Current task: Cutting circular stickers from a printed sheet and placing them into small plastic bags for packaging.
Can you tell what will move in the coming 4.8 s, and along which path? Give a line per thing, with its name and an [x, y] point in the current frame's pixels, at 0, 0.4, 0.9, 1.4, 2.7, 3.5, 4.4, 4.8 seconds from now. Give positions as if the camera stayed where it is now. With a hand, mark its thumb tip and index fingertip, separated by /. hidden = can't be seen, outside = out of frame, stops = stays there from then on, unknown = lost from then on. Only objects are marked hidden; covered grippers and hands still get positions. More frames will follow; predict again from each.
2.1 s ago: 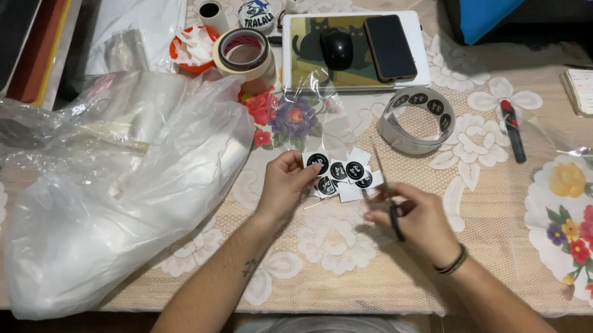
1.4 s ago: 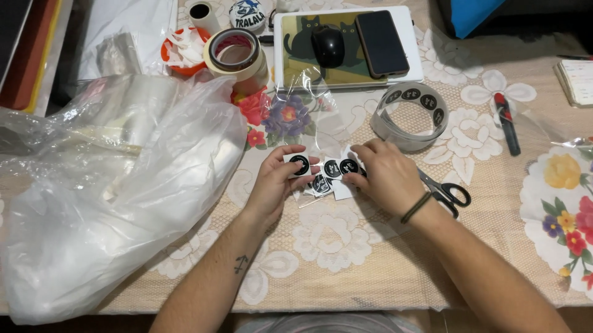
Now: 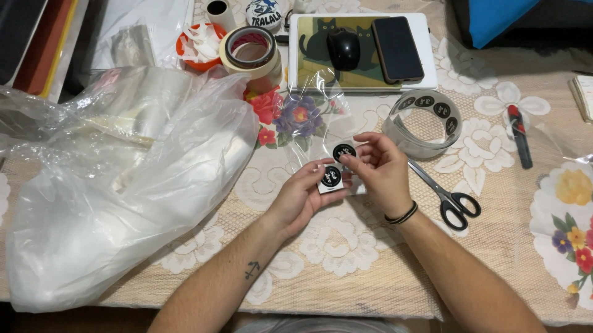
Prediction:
stack of cut black round stickers: [330, 178] [316, 172] [307, 170] [328, 182] [310, 171] [310, 172] [324, 182] [324, 179]
single black round sticker on white backing: [354, 192] [354, 192] [354, 192] hidden [356, 182] [380, 185] hidden hidden
left hand: [321, 166]/[336, 163] [315, 168]/[320, 153] [303, 157]/[308, 148] [330, 175]/[335, 161] [311, 162]/[313, 152] [311, 161]/[314, 153] [314, 158]/[331, 162] [316, 165]/[327, 157]
right hand: [341, 156]/[355, 137] [347, 164]/[352, 148] [343, 181]/[348, 157] [332, 177]/[334, 169] [354, 195]/[358, 172] [378, 188]/[372, 175] [328, 192]/[324, 181] [324, 195]/[323, 175]

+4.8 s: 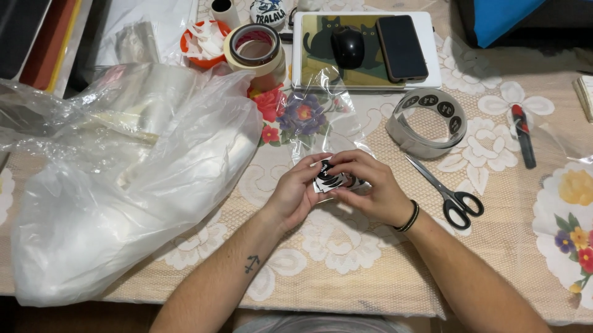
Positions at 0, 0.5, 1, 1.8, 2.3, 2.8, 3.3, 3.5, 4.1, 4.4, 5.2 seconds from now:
small clear plastic bag of stickers: [323, 128] [323, 128] [323, 128] [324, 141] [326, 152] [348, 162] [352, 174] [354, 177] [357, 184] [355, 184] [320, 135]
stack of cut black round stickers: [328, 177] [331, 177] [335, 176] [351, 155] [353, 153] [393, 101] [376, 108] [367, 124] [366, 129] hidden hidden
left hand: [319, 162]/[330, 155] [330, 176]/[333, 151] [331, 187]/[324, 135] [300, 98]/[300, 79] [319, 94]/[311, 90] [349, 113]/[327, 112] [371, 146]/[324, 135] [375, 148]/[329, 134] [387, 149]/[335, 131] [389, 149]/[335, 132] [340, 90]/[327, 53]
right hand: [328, 192]/[327, 172] [324, 199]/[330, 152] [334, 175]/[334, 159] [355, 157]/[356, 147] [357, 154]/[357, 145] [415, 96]/[416, 93] [382, 106]/[389, 100] [376, 119]/[371, 111] [375, 127]/[399, 137] [378, 126]/[384, 134] [438, 164]/[446, 149]

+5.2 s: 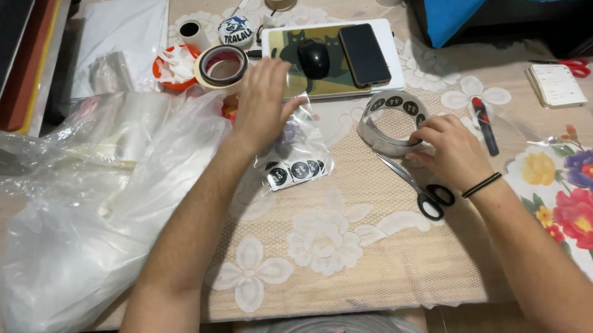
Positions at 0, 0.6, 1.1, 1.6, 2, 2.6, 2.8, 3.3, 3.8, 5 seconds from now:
black-handled scissors: [420, 190] [420, 190] [420, 190] [420, 190] [414, 185] [411, 183] [416, 187] [417, 204] [349, 211] [353, 208]
small clear plastic bag of stickers: [292, 143] [287, 130] [286, 128] [281, 128] stops
strip of black round stickers: [393, 123] [393, 123] [400, 83] [329, 174] [316, 206] [308, 202] [301, 209] [281, 193] [296, 194] [300, 192]
left hand: [306, 99]/[289, 66] [327, 189]/[318, 151] [321, 182]/[318, 154] [347, 179]/[363, 171] [363, 200]/[361, 213] [347, 193]/[352, 189] [340, 191]/[342, 189] [333, 177]/[331, 210] [334, 180]/[324, 197] [338, 177]/[331, 196]
right hand: [407, 159]/[413, 144] [414, 142]/[411, 144] [438, 113]/[431, 110] [397, 185]/[384, 184] [368, 181]/[359, 174] [421, 196]/[414, 178] [434, 206]/[421, 181] [401, 227]/[407, 191] [324, 229]/[334, 217] [328, 226]/[342, 223]

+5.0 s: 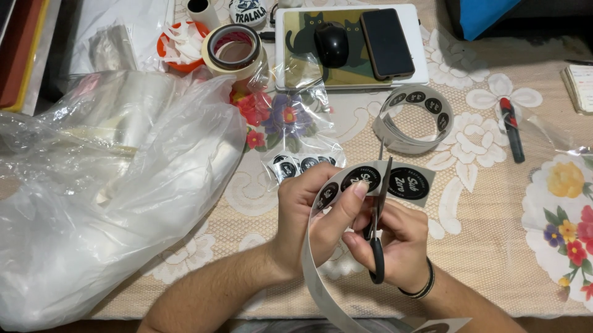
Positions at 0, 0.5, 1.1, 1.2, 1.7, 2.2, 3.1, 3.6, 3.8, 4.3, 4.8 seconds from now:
black-handled scissors: [377, 220] [377, 213] [379, 184] [378, 185] [374, 198] [363, 200] [356, 195] [356, 192] [380, 190] [439, 195] [362, 208]
strip of black round stickers: [322, 202] [321, 198] [333, 187] [316, 188] [307, 187] [299, 184] [299, 180] [296, 176] [290, 188] [300, 181] [311, 183]
left hand: [364, 185]/[354, 205] [363, 182]/[351, 204] [347, 167]/[339, 164] [336, 167]/[328, 173] [323, 169]/[321, 179] [333, 171]/[327, 180] [332, 166]/[324, 179] [331, 164]/[327, 173] [334, 166]/[335, 169] [335, 172]/[325, 189] [344, 178]/[326, 200]
right hand: [344, 233]/[358, 230] [342, 226]/[362, 231] [360, 212]/[361, 209] [351, 209]/[364, 219] [347, 211]/[358, 218] [330, 214]/[344, 211] [325, 214]/[343, 219] [325, 212]/[345, 218] [339, 211]/[357, 218] [387, 220]/[399, 199] [330, 228]/[343, 215]

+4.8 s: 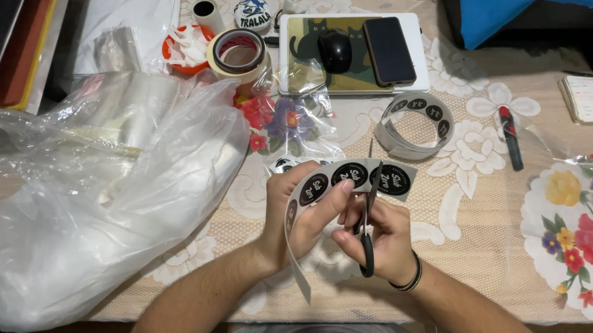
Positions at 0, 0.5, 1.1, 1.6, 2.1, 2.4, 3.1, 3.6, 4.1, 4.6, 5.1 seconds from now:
black-handled scissors: [368, 213] [367, 212] [366, 210] [365, 206] [376, 203] [453, 191] [363, 212] [365, 213] [365, 210] [365, 207] [471, 179]
strip of black round stickers: [317, 187] [318, 186] [318, 184] [318, 182] [309, 186] [327, 191] [330, 176] [330, 176] [331, 175] [316, 181] [359, 175]
left hand: [349, 182]/[331, 204] [353, 182]/[336, 213] [353, 182]/[338, 213] [354, 180]/[337, 211] [352, 178]/[328, 202] [372, 206]/[367, 182] [349, 180]/[335, 204] [348, 180]/[332, 200] [349, 180]/[335, 195] [348, 180]/[343, 190] [360, 191]/[356, 190]
right hand: [334, 232]/[346, 219] [332, 226]/[346, 223] [332, 224]/[350, 229] [332, 222]/[349, 229] [338, 220]/[359, 229] [390, 195]/[413, 205] [327, 239]/[340, 216] [331, 238]/[346, 228] [331, 235]/[347, 229] [329, 233]/[352, 232] [405, 181]/[428, 191]

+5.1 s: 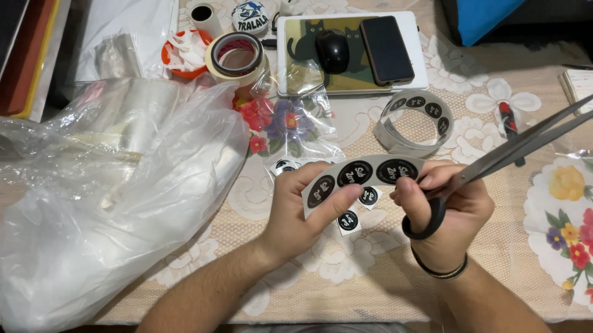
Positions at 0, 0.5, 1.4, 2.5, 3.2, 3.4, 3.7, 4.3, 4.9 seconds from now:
black-handled scissors: [468, 176] [361, 212] [364, 208] [432, 191] [361, 205] [362, 205] [362, 203] [360, 201] [356, 222]
strip of black round stickers: [357, 175] [347, 178] [347, 174] [357, 163] [363, 170] [364, 170] [364, 168] [363, 166] [336, 183]
left hand: [357, 190]/[354, 189] [347, 183]/[338, 206] [351, 182]/[338, 203] [334, 168]/[328, 176] [341, 175]/[324, 189] [342, 175]/[320, 192] [341, 173]/[326, 189] [342, 171]/[322, 188] [338, 186]/[315, 200]
right hand: [403, 179]/[426, 189] [325, 240]/[343, 226] [327, 236]/[350, 233] [390, 216]/[399, 190] [326, 234]/[339, 214] [326, 235]/[340, 218] [325, 232]/[340, 219] [324, 228]/[344, 222] [332, 240]/[349, 244]

